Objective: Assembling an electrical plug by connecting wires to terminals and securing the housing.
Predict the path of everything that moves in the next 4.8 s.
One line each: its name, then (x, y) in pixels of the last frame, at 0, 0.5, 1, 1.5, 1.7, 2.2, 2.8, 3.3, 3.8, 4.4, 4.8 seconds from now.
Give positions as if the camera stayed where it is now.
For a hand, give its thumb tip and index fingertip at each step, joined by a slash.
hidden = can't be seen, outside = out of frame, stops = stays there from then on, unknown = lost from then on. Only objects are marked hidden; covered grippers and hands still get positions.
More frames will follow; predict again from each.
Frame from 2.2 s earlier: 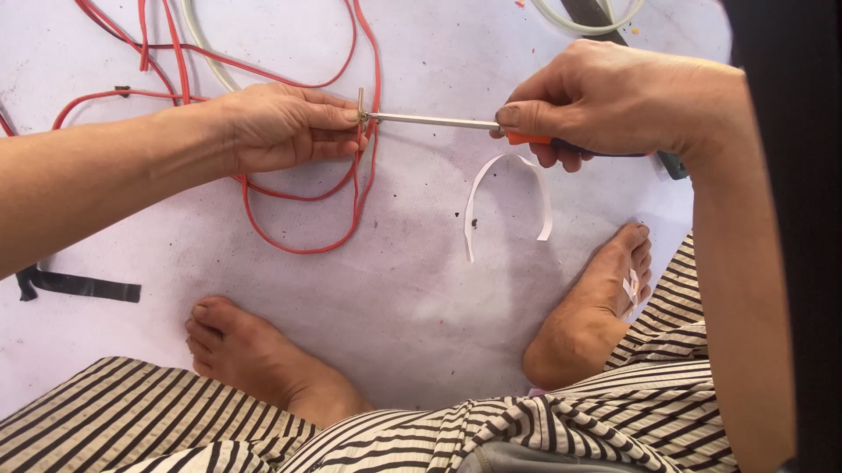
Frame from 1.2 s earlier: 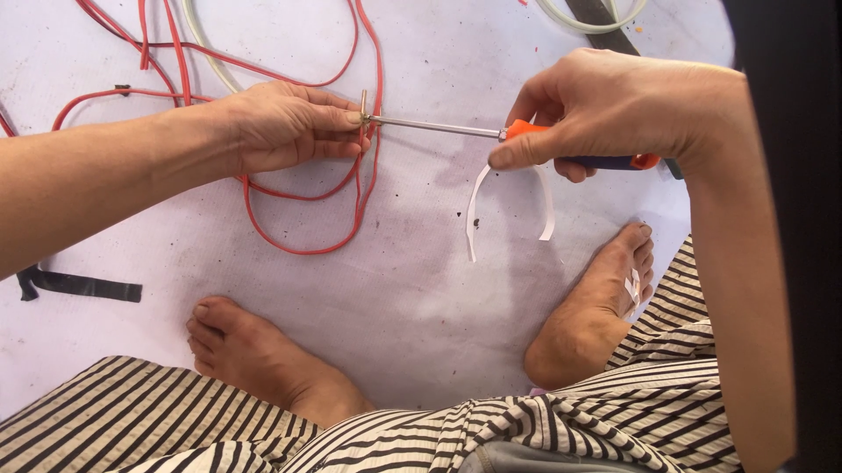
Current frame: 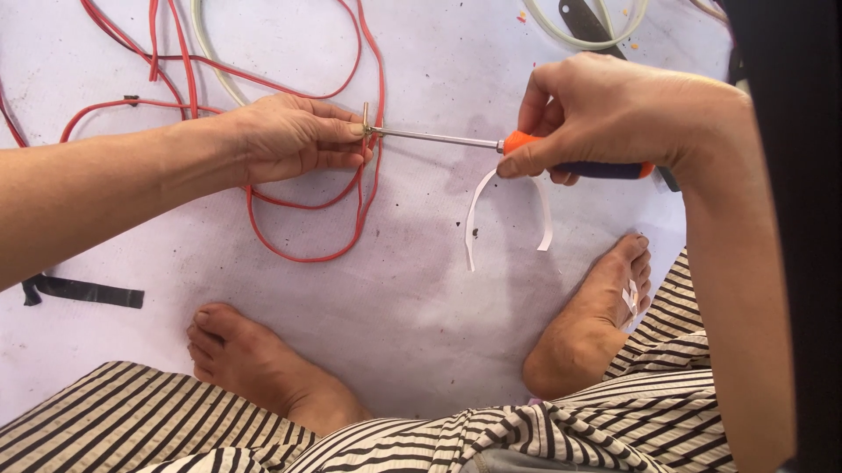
orange and blue screwdriver: (516, 145) (520, 139) (520, 137) (518, 135) (499, 133) (510, 133) (517, 137) (512, 139) (513, 136) (506, 131) (512, 135)
right hand: (514, 175)/(540, 141) (513, 177)/(545, 123) (517, 173)/(551, 128) (519, 162)/(541, 139) (517, 135)/(543, 150) (510, 144)/(527, 140) (506, 169)/(532, 125) (505, 174)/(528, 118) (515, 165)/(536, 134) (515, 141)/(539, 144) (508, 162)/(529, 151)

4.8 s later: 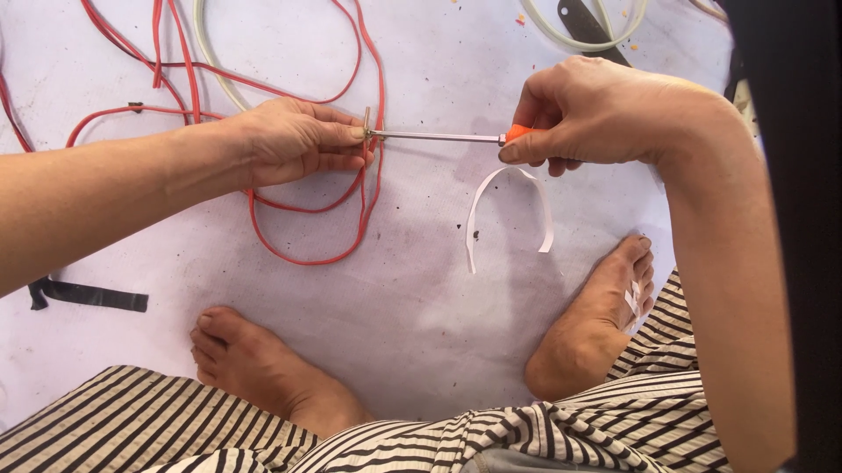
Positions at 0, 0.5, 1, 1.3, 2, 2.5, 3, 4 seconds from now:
orange and blue screwdriver: (513, 135) (516, 154) (488, 149) (505, 135) (507, 151) (504, 130) (502, 160) (508, 135)
right hand: (510, 162)/(531, 150) (504, 130)/(542, 189) (499, 162)/(538, 182) (500, 151)/(521, 146) (488, 140)/(515, 168) (506, 143)/(520, 146) (490, 143)/(503, 191) (499, 158)/(517, 153)

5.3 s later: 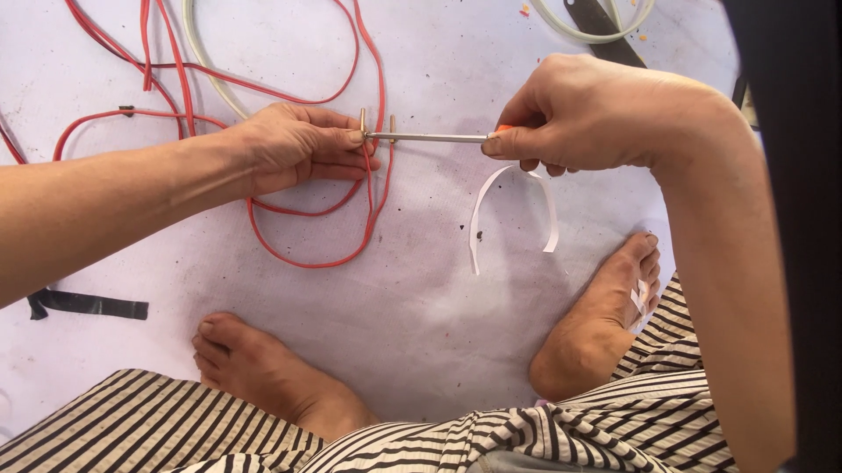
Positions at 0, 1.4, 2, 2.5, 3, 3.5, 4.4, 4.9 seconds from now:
orange and blue screwdriver: (497, 133) (487, 142) (553, 146) (392, 118) stops
red cable with brass pins: (371, 197) (369, 192) (375, 187) (391, 181) (411, 166) (402, 174) (405, 176) (412, 180)
left hand: (358, 135)/(371, 133) (356, 134)/(369, 134) (358, 123)/(369, 125) (377, 110)/(390, 100) (401, 87)/(414, 93) (395, 85)/(400, 68) (382, 70)/(379, 58) (391, 74)/(391, 61)
right hand: (501, 153)/(514, 148) (495, 153)/(502, 175) (500, 120)/(507, 146) (428, 85)/(449, 76) (411, 90)/(390, 110) (389, 121)/(373, 141) (394, 116)/(401, 128) (438, 132)/(457, 140)

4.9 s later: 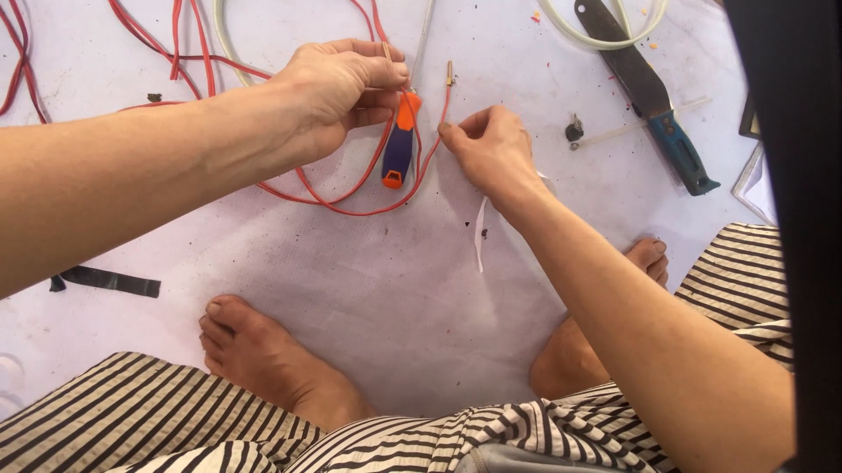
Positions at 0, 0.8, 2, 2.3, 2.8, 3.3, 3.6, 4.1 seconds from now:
red cable with brass pins: (418, 177) (423, 176) (418, 167) (426, 159) (439, 155) (433, 170) (420, 146) (426, 158)
left hand: (400, 71)/(400, 58) (410, 75)/(406, 80) (406, 22)/(407, 28) (405, 32)/(410, 21) (416, 67)/(414, 75) (399, 92)/(411, 104) (171, 142)/(183, 137) (90, 228)/(86, 218)
right hand: (445, 130)/(464, 139) (431, 158)/(439, 165) (409, 94)/(398, 100) (430, 54)/(399, 70) (444, 68)/(426, 87) (429, 86)/(412, 108) (418, 81)/(402, 104) (411, 78)/(395, 100)

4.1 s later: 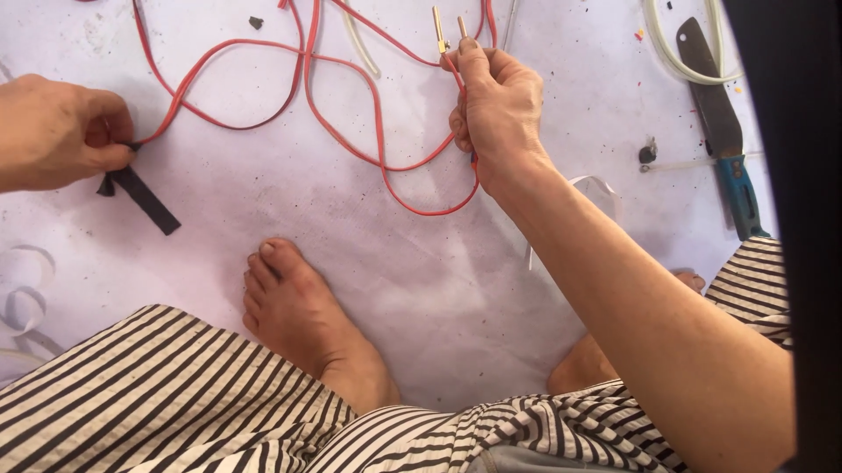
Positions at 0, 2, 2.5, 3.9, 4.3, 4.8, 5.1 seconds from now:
red cable with brass pins: (468, 131) (461, 128) (468, 115) (451, 142) (450, 155) (450, 155) (443, 141)
white plug housing half: hidden hidden outside (400, 28) (431, 37) (433, 28) (412, 19)
black tape strip: (142, 197) (84, 48) stops
right hand: (469, 43)/(447, 66) (469, 49)/(443, 71) (489, 38)/(460, 54) (459, 48)/(459, 60) (456, 64)/(464, 64) (459, 59)/(463, 61) (446, 42)/(453, 44)

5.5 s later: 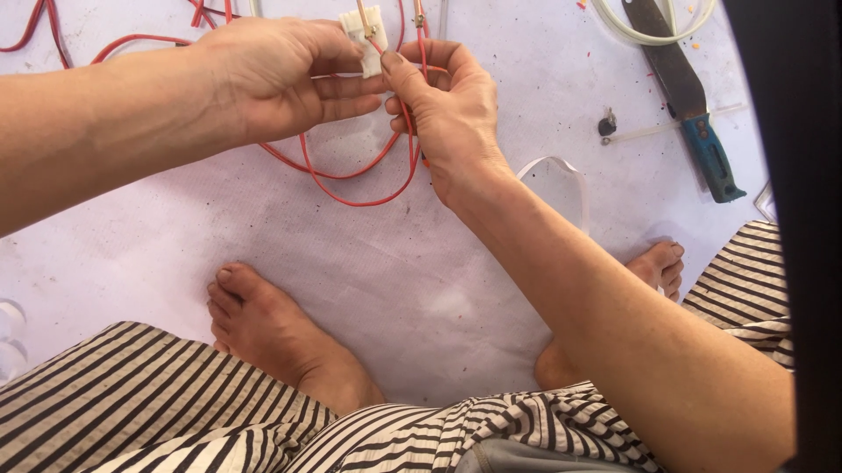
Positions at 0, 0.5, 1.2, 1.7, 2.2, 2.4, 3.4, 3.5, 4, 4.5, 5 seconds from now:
red cable with brass pins: (412, 147) (412, 152) (396, 148) (402, 141) (392, 149) (391, 153) (368, 169) (368, 171) (367, 175) (363, 174) (359, 174)
white plug housing half: (367, 38) (381, 49) (357, 57) (366, 54) (365, 55) (369, 59) (371, 93) (371, 98) (369, 102) (366, 102) (362, 98)
left hand: (355, 62)/(372, 49) (368, 62)/(380, 61) (348, 39)/(358, 57) (361, 42)/(371, 56) (368, 35)/(370, 56) (372, 37)/(372, 59) (375, 69)/(373, 93) (378, 75)/(374, 99) (376, 85)/(368, 100) (372, 89)/(365, 101) (369, 88)/(360, 96)
right hand: (389, 63)/(403, 54) (385, 71)/(404, 62) (401, 56)/(388, 57) (386, 58)/(385, 66) (384, 57)/(389, 71) (383, 58)/(394, 75) (386, 52)/(384, 70) (389, 55)/(385, 71) (386, 56)/(382, 74) (379, 58)/(378, 75) (376, 52)/(375, 74)

